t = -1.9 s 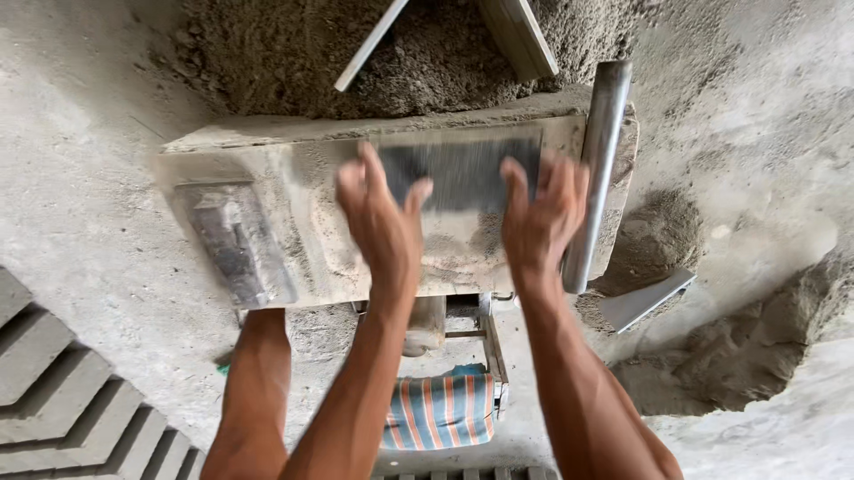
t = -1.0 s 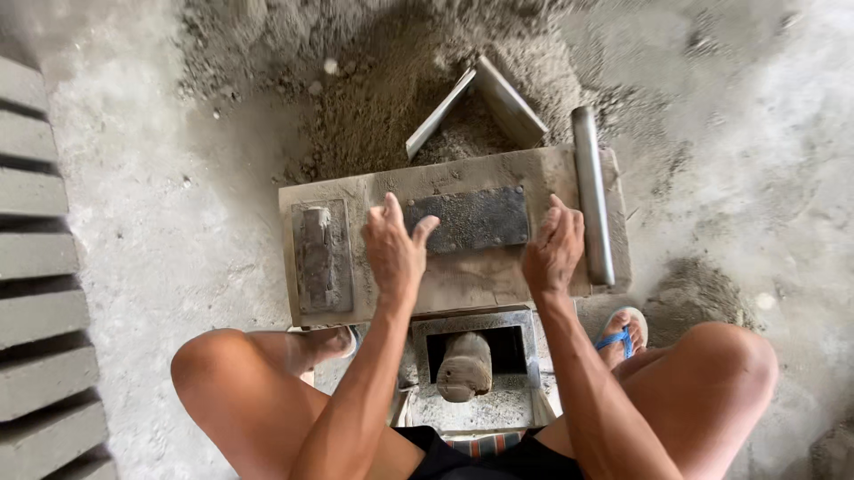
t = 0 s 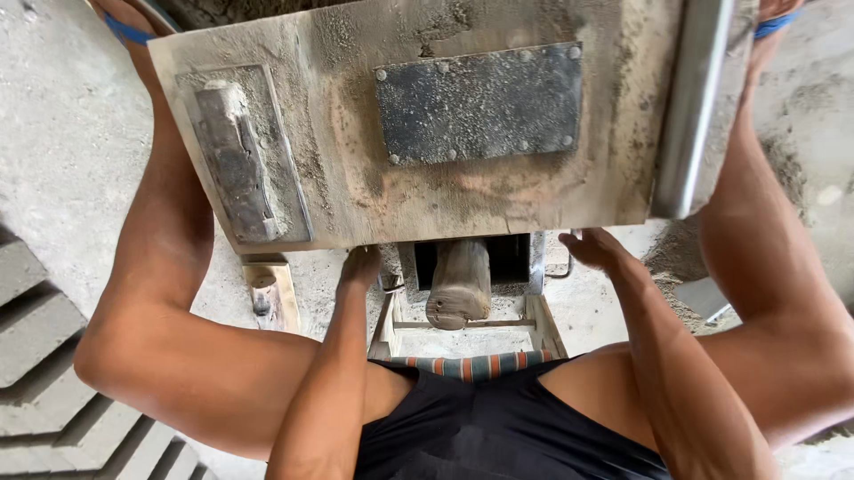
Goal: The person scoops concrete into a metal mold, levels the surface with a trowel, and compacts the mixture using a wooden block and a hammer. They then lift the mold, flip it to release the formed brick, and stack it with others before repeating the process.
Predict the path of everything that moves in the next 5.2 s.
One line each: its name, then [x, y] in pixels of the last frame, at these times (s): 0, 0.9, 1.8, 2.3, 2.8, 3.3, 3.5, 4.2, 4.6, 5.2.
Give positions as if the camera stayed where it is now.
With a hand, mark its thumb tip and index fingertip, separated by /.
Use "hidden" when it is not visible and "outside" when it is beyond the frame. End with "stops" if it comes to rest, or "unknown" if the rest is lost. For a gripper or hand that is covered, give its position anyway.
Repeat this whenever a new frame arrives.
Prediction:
rectangular metal mold with handles: [474, 264] [484, 141] [483, 105] stops
pale metal scoop plate: outside outside outside outside outside outside outside outside [505, 40] outside
darker metal scoop plate: outside outside outside outside outside outside outside outside [525, 261] outside
left hand: [385, 258]/[376, 246] [243, 121]/[295, 150] outside outside outside outside outside outside [459, 78]/[476, 64] outside
right hand: [568, 251]/[572, 244] [750, 68]/[694, 77] outside outside outside outside outside outside [607, 241]/[589, 252] outside

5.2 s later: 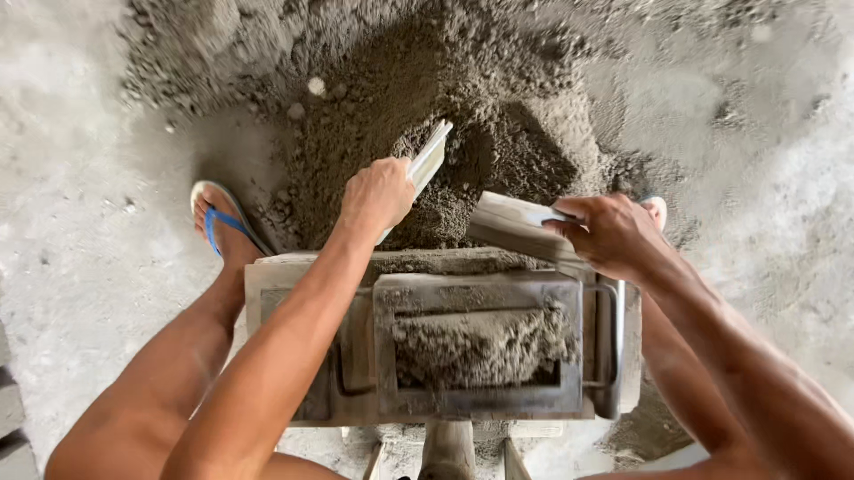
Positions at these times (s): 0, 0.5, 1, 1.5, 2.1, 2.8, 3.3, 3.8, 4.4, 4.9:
pale metal scoop plate: [416, 176] [364, 175] [399, 324] [443, 330] [418, 323] [315, 356] [452, 153] [448, 190] stops
darker metal scoop plate: [527, 229] [439, 246] [489, 301] [521, 406] [491, 291] [612, 372] [496, 157] [492, 149] [513, 179] [513, 179]
wooden tamper block: hidden hidden hidden hidden hidden hidden hidden hidden [234, 468] [191, 470]
left hand: [410, 193]/[405, 187] [353, 192]/[346, 180] [395, 381]/[385, 354] [419, 370]/[432, 322] [401, 369]/[394, 329] [323, 393]/[311, 372] [429, 194]/[429, 176] [316, 213]/[313, 221] [263, 439]/[227, 428] [207, 475]/[191, 468]
right hand: [555, 228]/[560, 239] [466, 241]/[466, 247] [559, 447]/[510, 361] outside/[558, 461] [570, 357]/[530, 335] [621, 411]/[636, 427] [524, 173]/[527, 151] [476, 188]/[498, 197] outside/[177, 470] outside

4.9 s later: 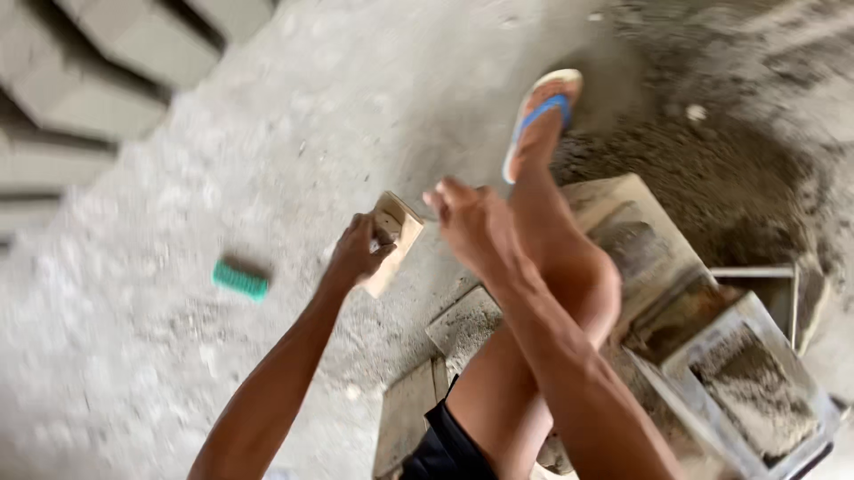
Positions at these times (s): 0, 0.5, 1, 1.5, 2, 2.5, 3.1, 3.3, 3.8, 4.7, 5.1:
wooden tamper block: [387, 243] outside outside outside [840, 447] [831, 433] [826, 430] [819, 422] [820, 430] [843, 438] [829, 443]
steel pipe hammer: [795, 459] [795, 459] [762, 457] outside outside outside outside outside outside outside [792, 473]
left hand: [397, 259]/[386, 240] outside outside/[843, 453] [780, 479]/[810, 439] [715, 416]/[779, 361] [706, 402]/[771, 362] [696, 394]/[760, 357] [689, 392]/[753, 352] [696, 401]/[756, 357] [730, 430]/[777, 361] [754, 449]/[792, 414]
right hand: [441, 203]/[456, 237] outside [753, 443]/[767, 459] outside outside outside outside outside outside outside outside

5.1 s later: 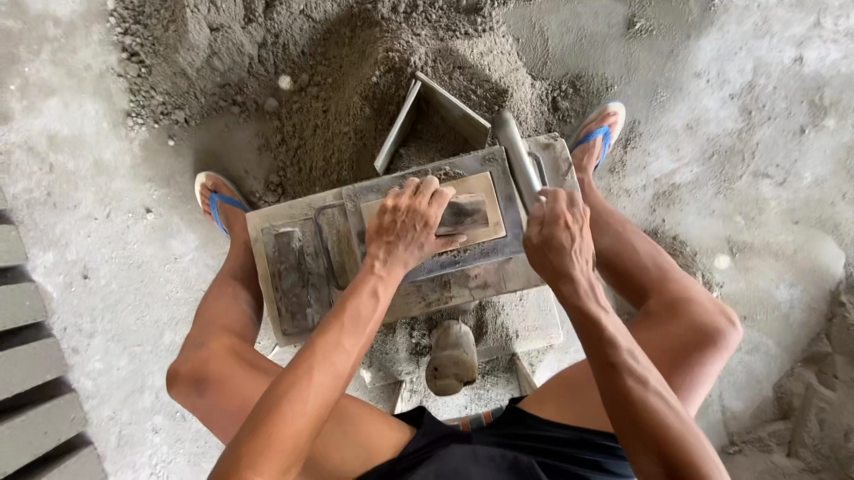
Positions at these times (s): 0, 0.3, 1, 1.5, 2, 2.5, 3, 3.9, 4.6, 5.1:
wooden tamper block: [434, 217] [442, 202] [196, 384] [265, 411] [282, 388] [298, 366] stops
flat gray trowel plate: hidden hidden hidden hidden hidden [774, 312] [735, 318] [690, 393] [708, 266] [535, 222]
left hand: [463, 243]/[445, 200] [456, 240]/[454, 201] [206, 422]/[162, 413] [212, 382]/[184, 375] [440, 215]/[425, 172] [549, 223]/[525, 179] [835, 364]/[785, 331] [831, 372]/[790, 343] [523, 204]/[520, 173] [388, 234]/[384, 201]
right hand: [536, 210]/[538, 200] [504, 212]/[485, 193] [175, 422]/[161, 406] [165, 428]/[132, 418] [473, 204]/[493, 162] [649, 245]/[634, 214] [705, 342]/[701, 346] [669, 389]/[670, 401] [647, 287]/[674, 273] [529, 241]/[554, 220]

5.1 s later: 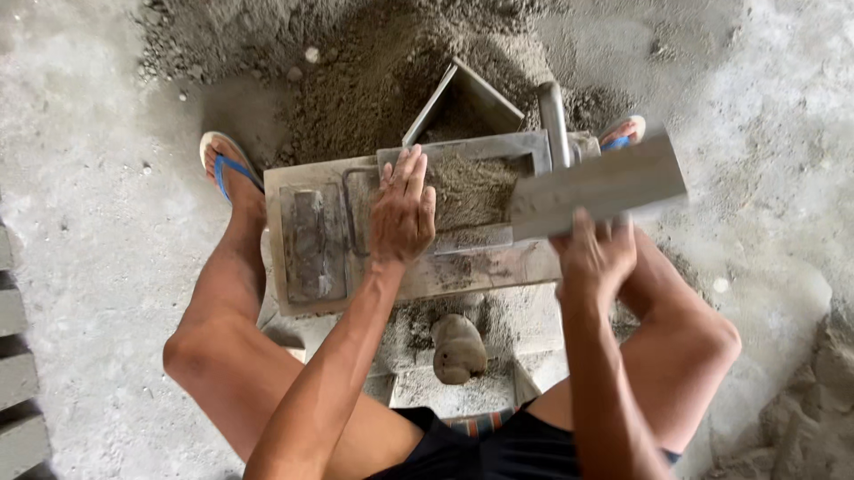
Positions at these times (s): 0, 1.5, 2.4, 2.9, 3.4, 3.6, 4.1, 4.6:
flat gray trowel plate: [598, 187] [592, 170] [569, 194] [525, 187] outside [806, 388] [740, 391] [740, 391]
left hand: [429, 199]/[426, 167] [434, 186]/[432, 153] [451, 197]/[447, 162] [435, 192]/[436, 156] [809, 308]/[814, 287] [804, 358]/[784, 340] [770, 290]/[755, 279] [358, 204]/[328, 192]
right hand: [578, 216]/[604, 198] [582, 187]/[595, 166] [570, 200]/[599, 197] [545, 198]/[571, 198] outside [836, 399]/outside [785, 315]/[788, 300] [469, 227]/[464, 202]

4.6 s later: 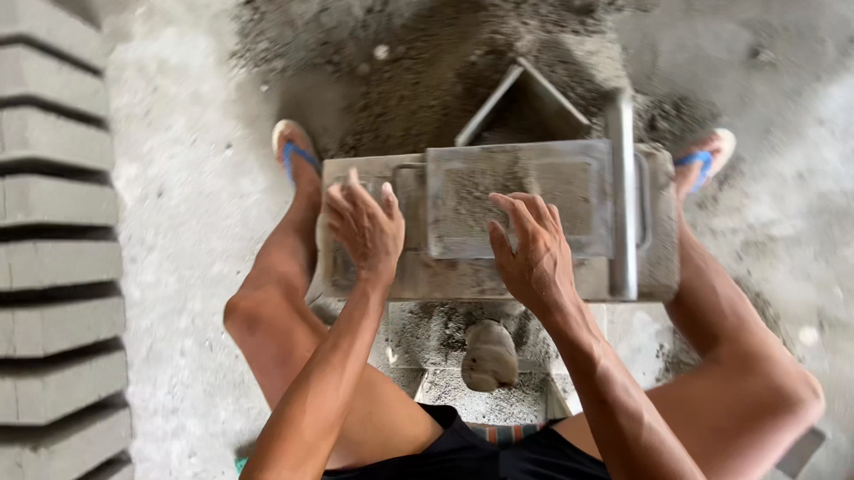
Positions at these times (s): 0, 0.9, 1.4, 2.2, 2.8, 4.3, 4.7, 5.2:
steel pipe hammer: [623, 195] [617, 191] [615, 189] [640, 234] [532, 271] [540, 249] [658, 255] [644, 214]
gray press plate with handle: [354, 233] [502, 200] [520, 199] [514, 198] [512, 186] [509, 196] [515, 200] [515, 200]
left hand: [393, 193]/[366, 179] [532, 225]/[507, 183] [554, 226]/[533, 185] [551, 227]/[536, 167] [490, 244]/[476, 172] [495, 247]/[477, 172] [454, 171]/[428, 152] [401, 165]/[404, 185]
right hand: [496, 226]/[494, 201] [649, 223]/[636, 228] [649, 221]/[636, 219] [656, 211]/[631, 222] [510, 212]/[515, 241] [524, 214]/[522, 241] [627, 203]/[633, 238] [638, 211]/[664, 182]

